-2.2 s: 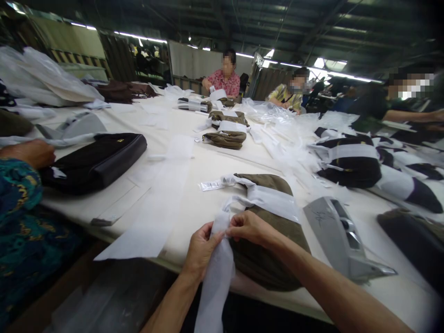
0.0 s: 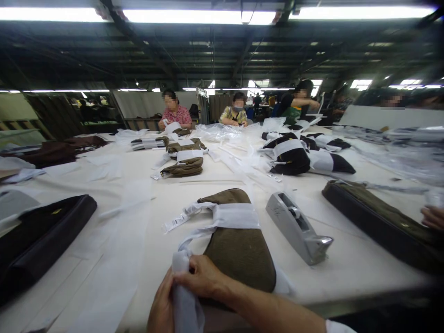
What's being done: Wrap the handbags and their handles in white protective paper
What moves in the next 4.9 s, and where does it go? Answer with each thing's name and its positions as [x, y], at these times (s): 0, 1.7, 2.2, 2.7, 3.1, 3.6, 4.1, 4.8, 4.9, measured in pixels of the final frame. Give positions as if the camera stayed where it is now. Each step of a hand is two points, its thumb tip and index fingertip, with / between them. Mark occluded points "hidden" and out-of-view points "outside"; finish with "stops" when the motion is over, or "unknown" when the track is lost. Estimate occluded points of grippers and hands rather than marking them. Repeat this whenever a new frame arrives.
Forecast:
olive green handbag: [237, 242] [226, 267] [209, 244] [218, 239] stops
wide white paper band: [236, 216] [236, 216] [228, 239] [231, 243] [230, 242] [230, 241] [231, 243] [230, 241] [229, 239]
white paper handle wrap: [185, 291] [191, 258] [181, 214] [175, 205] stops
left hand: [176, 271]/[181, 262] [186, 279]/[188, 268] [189, 216]/[190, 208] [220, 276]/[222, 262] [222, 278]/[221, 280] [220, 278]/[217, 276] [224, 276]/[221, 275] [222, 276]/[224, 280] [223, 275]/[225, 279]

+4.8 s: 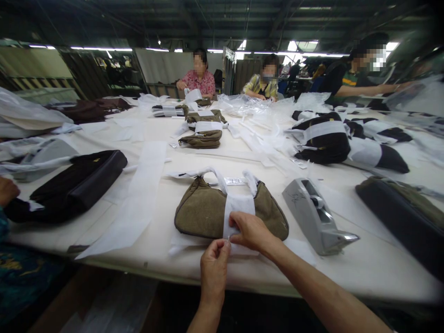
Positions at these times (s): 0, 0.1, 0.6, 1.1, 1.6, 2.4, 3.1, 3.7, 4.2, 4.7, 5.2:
wide white paper band: [239, 215] [239, 213] [242, 212] [244, 219] [245, 216] [246, 214] [248, 216] [250, 220] [240, 216] [224, 205] [234, 172]
left hand: [229, 242]/[230, 246] [230, 241]/[231, 245] [235, 249]/[235, 247] [244, 248]/[244, 247] [242, 250]/[243, 253] [248, 244]/[248, 251] [250, 244]/[249, 250] [247, 292]/[250, 280] [218, 259]/[223, 249] [208, 236]/[213, 225] [208, 234]/[216, 224]
right hand: [234, 238]/[233, 227] [235, 237]/[232, 227] [237, 237]/[234, 226] [262, 238]/[256, 236] [255, 245]/[252, 238] [255, 245]/[252, 235] [254, 243]/[254, 236] [260, 239]/[256, 232] [235, 245]/[229, 244] [242, 237]/[244, 241] [265, 152]/[262, 151]

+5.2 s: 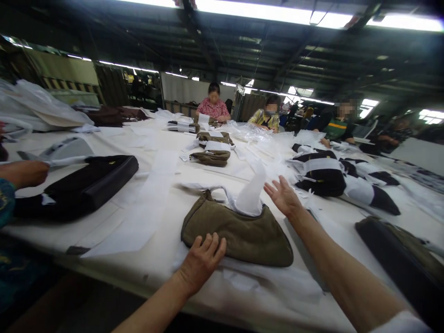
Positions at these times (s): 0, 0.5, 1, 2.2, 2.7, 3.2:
wide white paper band: [251, 192] [235, 200] stops
white paper handle wrap: [198, 187] [198, 187] [198, 187] [198, 187] [192, 194] [191, 194]
left hand: [217, 250]/[225, 241] [218, 250]/[227, 241] [220, 248]/[227, 242] [230, 250]/[234, 241] unknown
right hand: [276, 178]/[272, 177] [263, 282]/[265, 285] [255, 283]/[248, 280] [241, 229]/[241, 234] [228, 188]/[229, 187] [216, 197]/[217, 199]

